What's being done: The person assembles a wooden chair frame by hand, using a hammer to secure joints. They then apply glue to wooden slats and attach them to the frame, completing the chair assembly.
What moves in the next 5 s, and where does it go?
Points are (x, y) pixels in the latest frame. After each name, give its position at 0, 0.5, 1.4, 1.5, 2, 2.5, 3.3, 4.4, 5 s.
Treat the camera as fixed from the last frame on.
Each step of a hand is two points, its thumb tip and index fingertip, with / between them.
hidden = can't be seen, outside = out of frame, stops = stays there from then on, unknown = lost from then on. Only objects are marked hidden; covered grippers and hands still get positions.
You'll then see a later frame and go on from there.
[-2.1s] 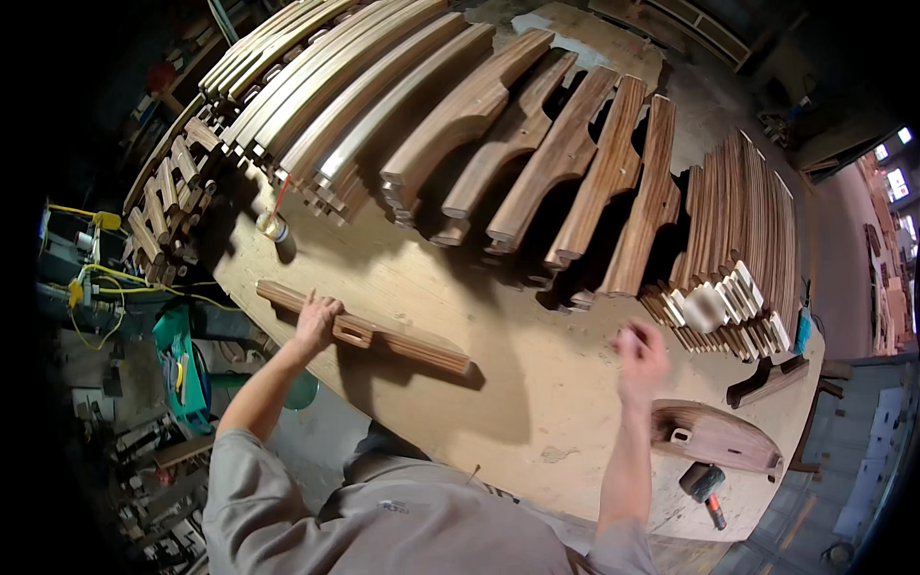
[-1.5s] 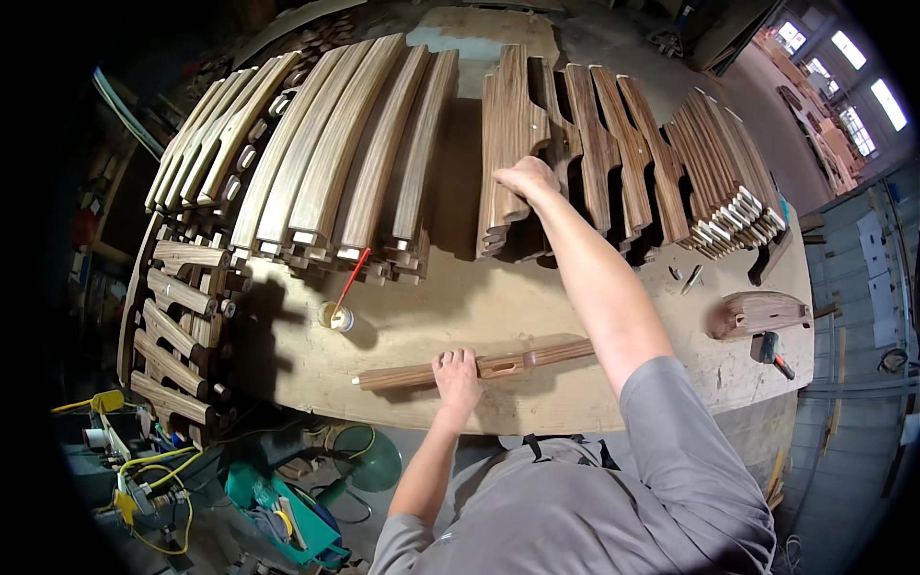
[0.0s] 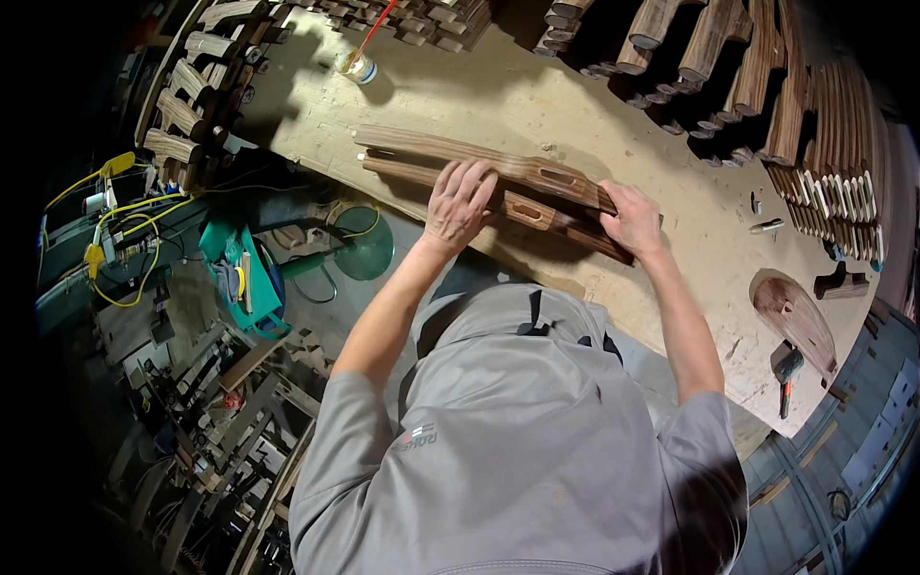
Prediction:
shaped wooden rail with mortise: (500, 204) (496, 195) (334, 138) (334, 139) (338, 125) stops
shaped wooden rail with mortise: (506, 167) (500, 172) (340, 121) (338, 121) (340, 109) stops
red-handled glue brush: (375, 29) (375, 29) (374, 28) (358, 27) (328, 44) (378, 30) (344, 63) (347, 49) (396, 51)
left hand: (489, 214)/(496, 171) (482, 191)/(489, 157) (360, 141)/(361, 110) (361, 142)/(360, 113) (368, 125)/(365, 99) stops
right hand: (603, 213)/(604, 186) (547, 227)/(563, 173) (379, 34)/(390, 43) (363, 32)/(369, 37) (349, 47)/(345, 45) (404, 20)/(404, 27) (361, 78)/(363, 74) (362, 49)/(366, 50) (418, 40)/(418, 51)

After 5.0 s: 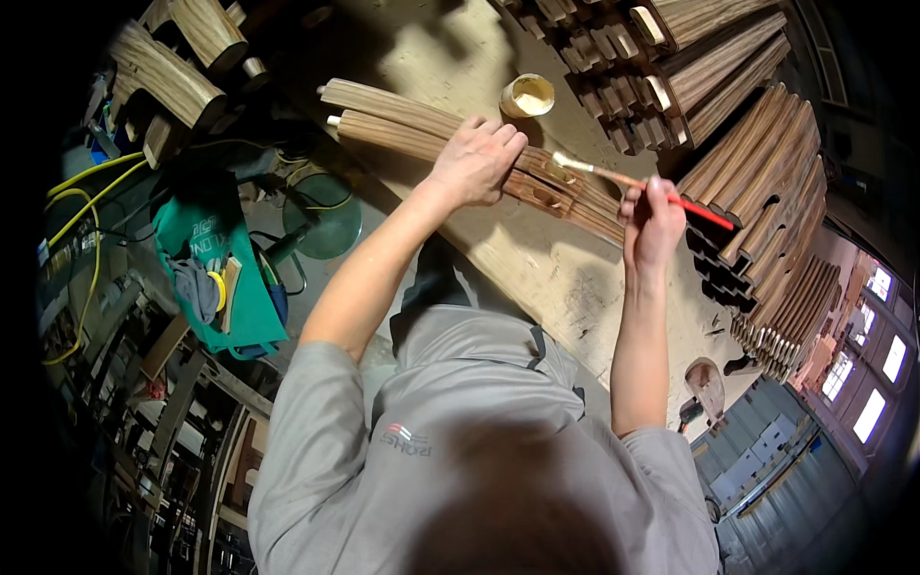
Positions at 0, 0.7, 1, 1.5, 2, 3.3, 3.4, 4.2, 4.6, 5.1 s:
shaped wooden rail with mortise: (492, 175) (493, 172) (493, 173) (505, 187) (653, 282) (673, 261) stops
shaped wooden rail with mortise: (500, 151) (504, 148) (502, 148) (528, 167) (672, 275) (688, 251) stops
red-handled glue brush: (644, 188) (598, 226) (603, 226) (657, 293) (689, 420) (708, 377) (708, 377) (686, 280) (681, 287) (671, 343)
wide curved wooden slat with tenons: hidden hidden hidden outside outside outside outside (697, 54) (687, 70) (687, 82)
left hand: (496, 180)/(515, 145) (500, 170)/(515, 146) (497, 175)/(513, 146) (497, 192)/(526, 150) (661, 283)/(675, 268) (671, 30)/outside (670, 30)/outside (630, 106)/(613, 106) (638, 114)/(622, 117) (648, 102)/(650, 116)
right hand: (652, 177)/(643, 183) (574, 217)/(582, 216) (572, 212)/(578, 212) (648, 275)/(650, 279) (693, 415)/(689, 413) (714, 378)/(708, 375) (715, 377)/(708, 374) (684, 268)/(679, 267) (674, 260)/(667, 266) (684, 338)/(673, 338)

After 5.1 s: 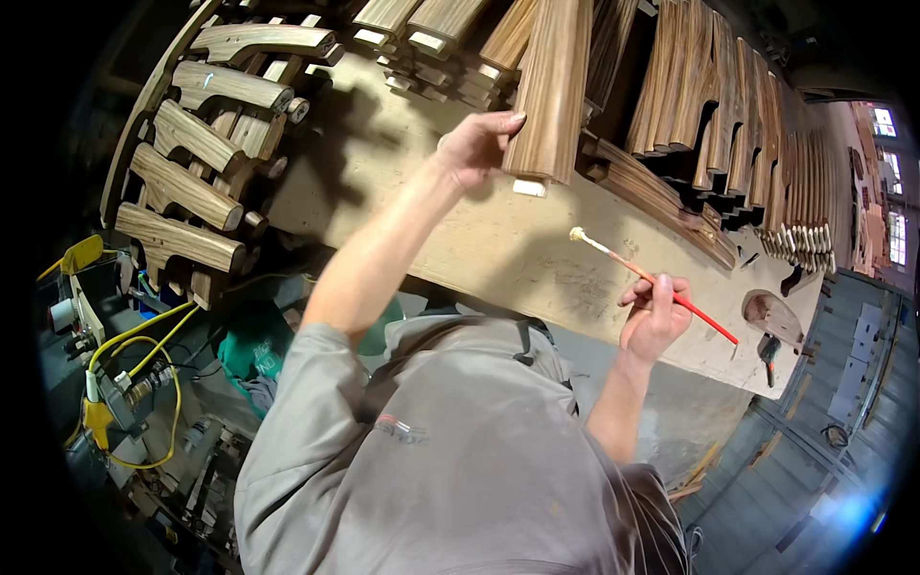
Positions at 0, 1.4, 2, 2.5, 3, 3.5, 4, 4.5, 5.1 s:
red-handled glue brush: (655, 283) (660, 278) (635, 249) (595, 278) (570, 315) (588, 292) (509, 283) (519, 289) (538, 179)
wide curved wooden slat with tenons: (556, 65) (517, 75) (514, 247) (439, 356) (447, 376) (428, 410) (418, 406) (416, 402) (391, 414)
left hand: (521, 107)/(538, 114) (509, 149)/(511, 138) (418, 420)/(380, 390) (445, 418)/(393, 382) (450, 429)/(404, 388) (433, 466)/(432, 407) (396, 451)/(461, 428) (394, 448)/(459, 425) (377, 464)/(431, 427)
right hand: (664, 273)/(656, 278) (675, 276)/(656, 265) (595, 227)/(578, 186) (615, 273)/(564, 257) (568, 314)/(569, 313) (616, 303)/(604, 298) (513, 283)/(503, 281) (513, 289)/(507, 287) (524, 170)/(524, 172)

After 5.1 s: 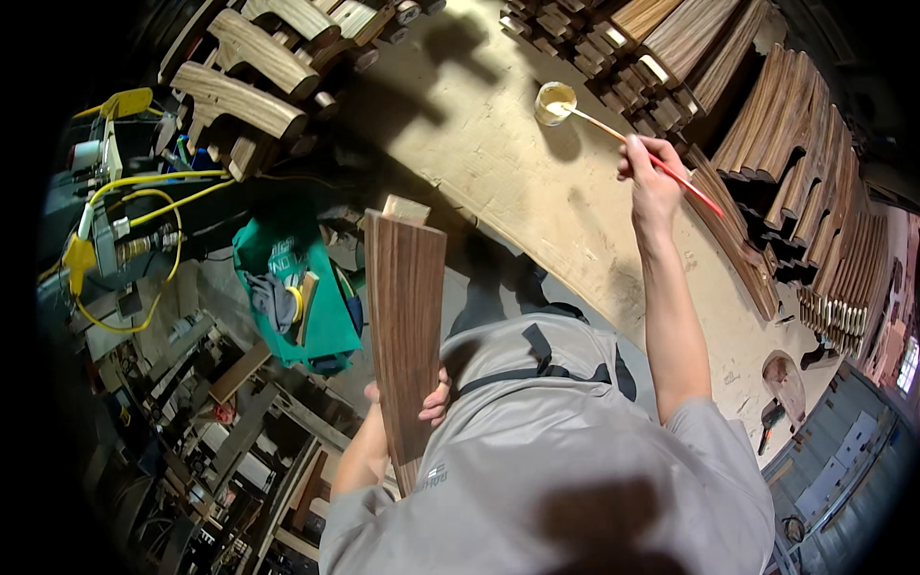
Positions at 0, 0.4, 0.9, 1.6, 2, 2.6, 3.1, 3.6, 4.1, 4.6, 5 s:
shaped wooden rail with mortise: (733, 247) (733, 247) (733, 247) (733, 247) (733, 247) (746, 264) (717, 273) (709, 268) stops
red-handled glue brush: (641, 152) (622, 113) stops
wide curved wooden slat with tenons: (407, 345) (384, 326) (617, 251) (822, 352) (848, 396) (831, 429) (806, 438) (814, 419) (828, 382) (821, 406) (817, 420)
left hand: (368, 399)/(443, 376) (364, 382)/(416, 342) (599, 339)/(595, 246) (851, 345)/(872, 290) (782, 323)/(796, 311) (718, 269)/(740, 252) (702, 268)/(723, 253) (734, 340)/(749, 323) (817, 411)/(834, 415) (808, 415)/(826, 394) (811, 417)/(814, 399)
right hand: (632, 137)/(630, 140) (627, 195)/(631, 186) (627, 330)/(631, 283) (812, 356)/(819, 343) (834, 397)/(842, 394) (792, 430)/(805, 428) (762, 448)/(775, 444) (780, 435)/(792, 423) (775, 433)/(793, 424) (818, 495)/(821, 501) (820, 491)/(866, 443)

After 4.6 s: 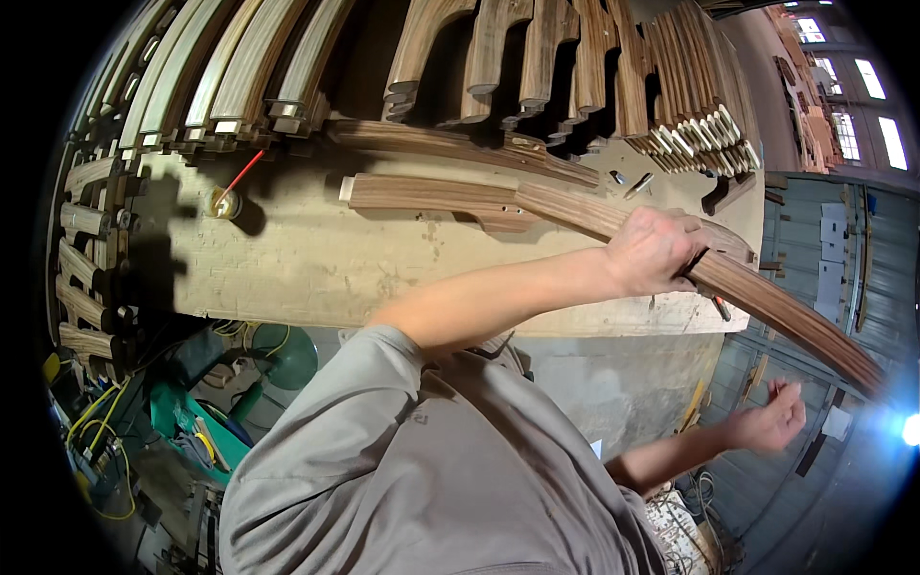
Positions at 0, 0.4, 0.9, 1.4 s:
wide curved wooden slat with tenons: (704, 266) (703, 292) (720, 223) (698, 146)
left hand: (691, 290)/(699, 247) (685, 297)/(687, 262) (634, 246)/(652, 194) (496, 172)/(492, 148)
right hand: (789, 376)/(805, 373) (775, 388)/(823, 277) (818, 262)/(805, 195) (842, 195)/(829, 154)

